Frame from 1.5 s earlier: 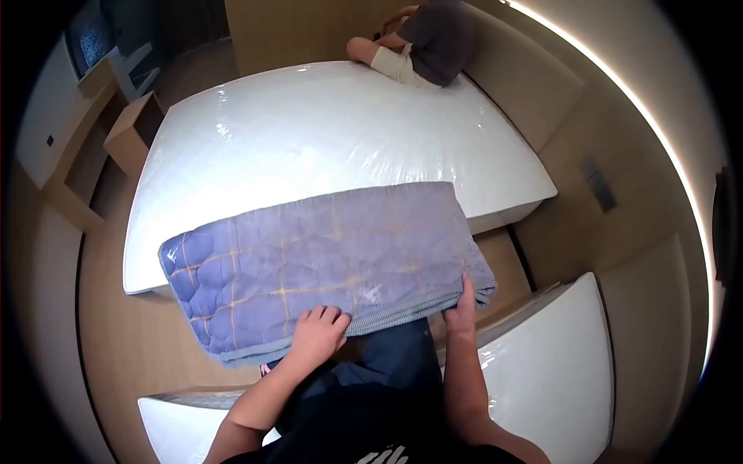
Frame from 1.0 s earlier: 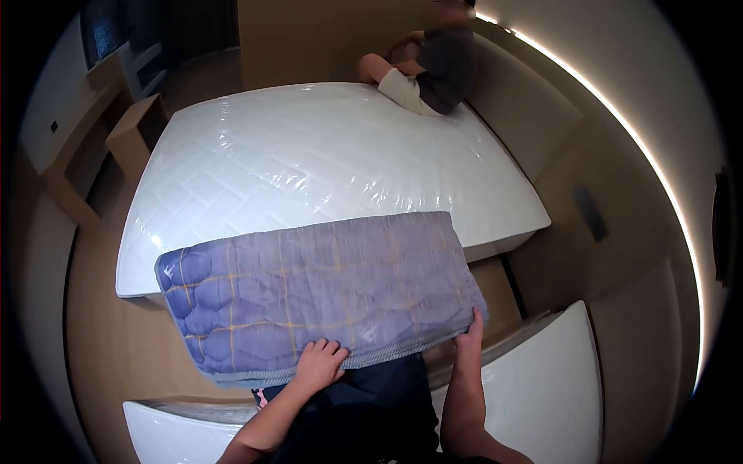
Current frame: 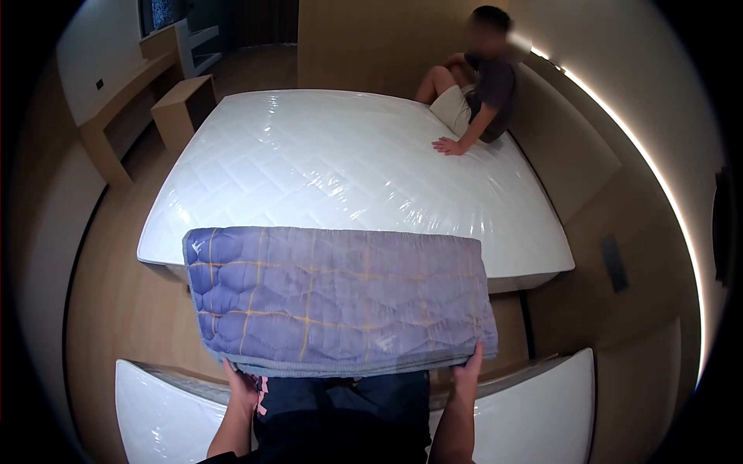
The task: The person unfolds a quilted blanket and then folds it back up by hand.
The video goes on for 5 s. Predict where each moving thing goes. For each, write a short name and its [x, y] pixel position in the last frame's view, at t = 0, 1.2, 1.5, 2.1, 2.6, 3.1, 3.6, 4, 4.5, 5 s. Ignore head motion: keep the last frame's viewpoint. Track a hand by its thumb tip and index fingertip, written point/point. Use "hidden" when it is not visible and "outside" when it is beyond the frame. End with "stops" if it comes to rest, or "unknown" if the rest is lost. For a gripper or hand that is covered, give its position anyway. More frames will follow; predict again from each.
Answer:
blue checked quilted blanket: [341, 299] [335, 312] [332, 309] [317, 290] [321, 289] [332, 302] [363, 297] [364, 293] [316, 306] [309, 305]
left hand: [223, 358]/[246, 352] [186, 338]/[198, 327] [185, 338]/[199, 327] [131, 315]/[145, 292] [182, 359]/[190, 348] [236, 229]/[233, 210] [409, 366]/[418, 349] [384, 335]/[381, 315] [149, 295]/[155, 287] [192, 326]/[209, 319]
right hand: [480, 340]/[468, 333] [489, 348]/[482, 339] [478, 356]/[471, 347] [514, 243]/[507, 229] [459, 296]/[456, 290] [409, 358]/[406, 348] [408, 367]/[405, 356] [410, 361]/[408, 350] [423, 376]/[422, 365] [425, 376]/[422, 366]

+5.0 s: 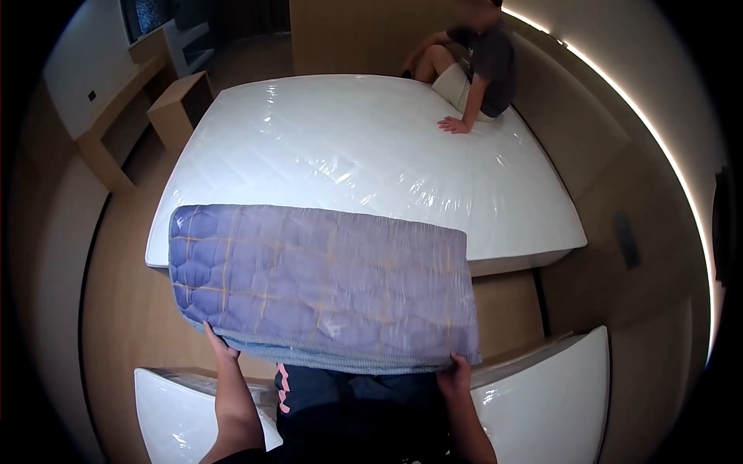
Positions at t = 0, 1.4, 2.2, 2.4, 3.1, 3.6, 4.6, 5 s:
blue checked quilted blanket: [327, 288] [308, 293] [345, 290] [371, 264] [391, 282] [394, 285] [377, 286] [398, 283]
left hand: [204, 320]/[222, 312] [157, 290]/[160, 286] [264, 253]/[275, 228] [388, 328]/[415, 319] [441, 355]/[456, 351] [438, 357]/[456, 353] [436, 387]/[448, 380] [379, 286]/[375, 258]
right hand: [452, 354]/[448, 344] [453, 356]/[449, 348] [461, 350]/[466, 343] [462, 349]/[466, 341] [461, 348]/[466, 334] [456, 350]/[460, 341] [449, 290]/[463, 276] [445, 292]/[466, 277]

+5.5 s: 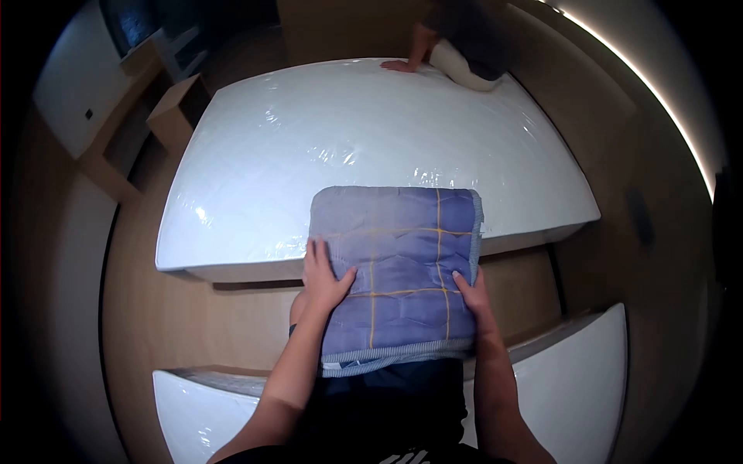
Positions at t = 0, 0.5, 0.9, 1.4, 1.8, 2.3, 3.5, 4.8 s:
blue checked quilted blanket: [395, 274] [390, 278] [391, 278] [393, 272] [391, 270] [375, 233] stops
left hand: [352, 268]/[323, 240] [316, 296]/[321, 282] [304, 284]/[327, 283] [309, 285]/[331, 279] [309, 298]/[327, 287] [335, 263]/[321, 243] [342, 232]/[325, 213] [392, 288]/[395, 262]
right hand: [455, 274]/[468, 262] [458, 275]/[461, 269] [459, 280]/[450, 282] [461, 285]/[460, 279] [464, 284]/[469, 266] [425, 232]/[430, 219] [409, 255]/[421, 234] [440, 257]/[443, 255]

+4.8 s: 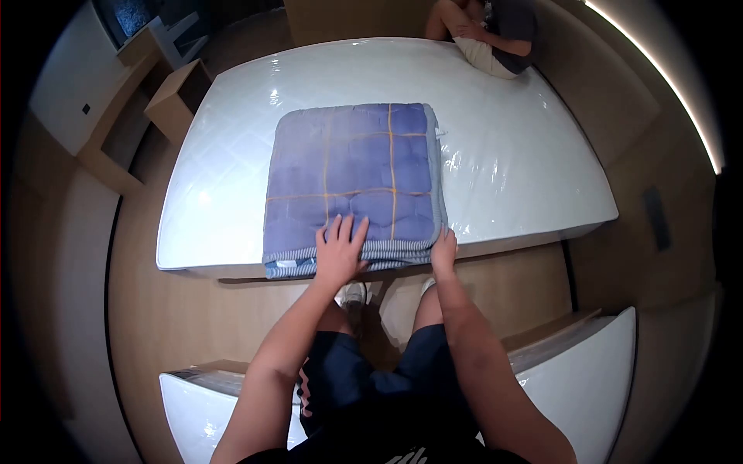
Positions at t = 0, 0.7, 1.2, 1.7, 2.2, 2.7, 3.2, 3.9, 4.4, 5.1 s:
blue checked quilted blanket: [353, 186] [349, 226] [388, 262] [373, 274] [337, 263] [358, 263] [363, 266] [364, 267] [368, 260] [363, 258]
left hand: [366, 261]/[367, 220] [201, 209]/[205, 196] [264, 319]/[273, 315] [279, 322]/[249, 310] [174, 244]/[198, 229] [255, 313]/[243, 310] [310, 313]/[308, 281] [330, 335]/[320, 302] [302, 321]/[307, 310] [317, 334]/[319, 307]
right hand: [438, 227]/[442, 227] [502, 270]/[503, 261] [516, 312]/[524, 308] [450, 325]/[456, 295] [324, 409]/[309, 388] [486, 342]/[503, 311] [494, 333]/[501, 307] [511, 305]/[515, 289] [519, 309]/[519, 293] [534, 304]/[537, 285]

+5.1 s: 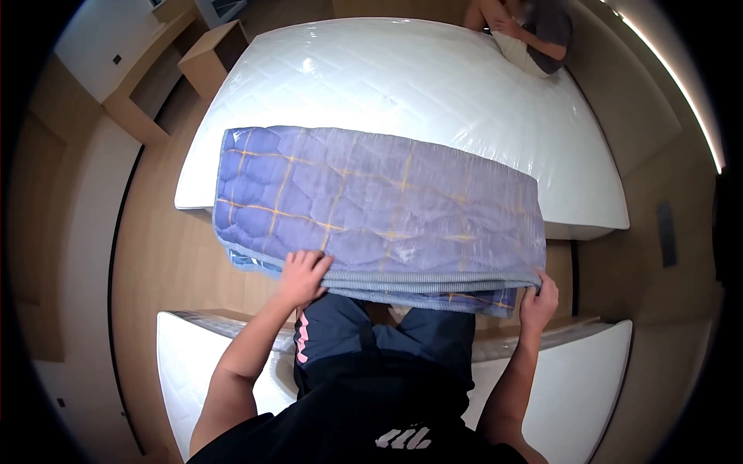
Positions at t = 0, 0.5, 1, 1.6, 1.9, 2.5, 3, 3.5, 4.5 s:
blue checked quilted blanket: [378, 216] [371, 211] [369, 208] [369, 202] [372, 196] [377, 190] outside [367, 202] [376, 201]
left hand: [324, 284]/[330, 258] [278, 264]/[281, 242] [293, 280]/[286, 253] [289, 256]/[279, 242] [281, 256]/[270, 245] [270, 215]/[265, 213] outside [279, 324]/[281, 310] [266, 323]/[282, 316]
right hand: [534, 290]/[539, 272] [520, 292]/[525, 279] [479, 305]/[496, 281] [478, 284]/[497, 264] [494, 274]/[504, 261] [504, 242]/[499, 218] outside [521, 309]/[519, 303] [445, 329]/[444, 304]

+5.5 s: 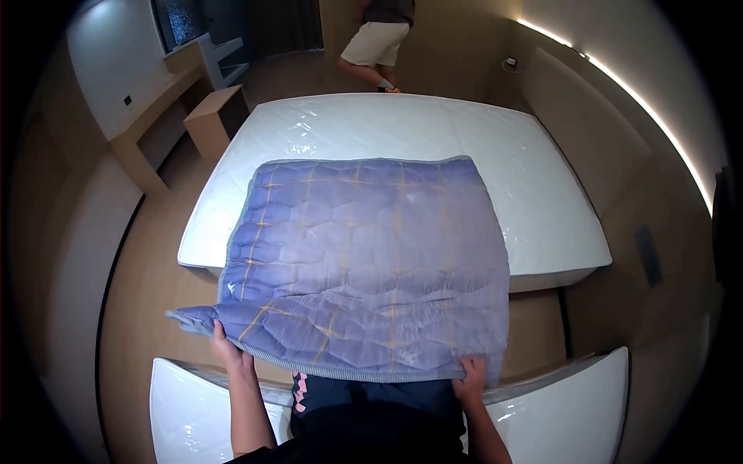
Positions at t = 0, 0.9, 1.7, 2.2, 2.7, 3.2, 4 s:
blue checked quilted blanket: [367, 269] [406, 269] [396, 272] [393, 266] [437, 266] [478, 280] [417, 334]
left hand: [214, 319]/[223, 311] [370, 309]/[367, 291] [407, 351]/[406, 336] [395, 341]/[396, 332] [239, 350]/[232, 349] [257, 313]/[249, 312] [237, 367]/[225, 360]
right hand: [455, 377]/[461, 361] [405, 395]/[409, 380] [414, 336]/[410, 330] [450, 300]/[454, 286] [635, 299]/[632, 300] [661, 345]/[661, 346] [697, 267]/[696, 259]

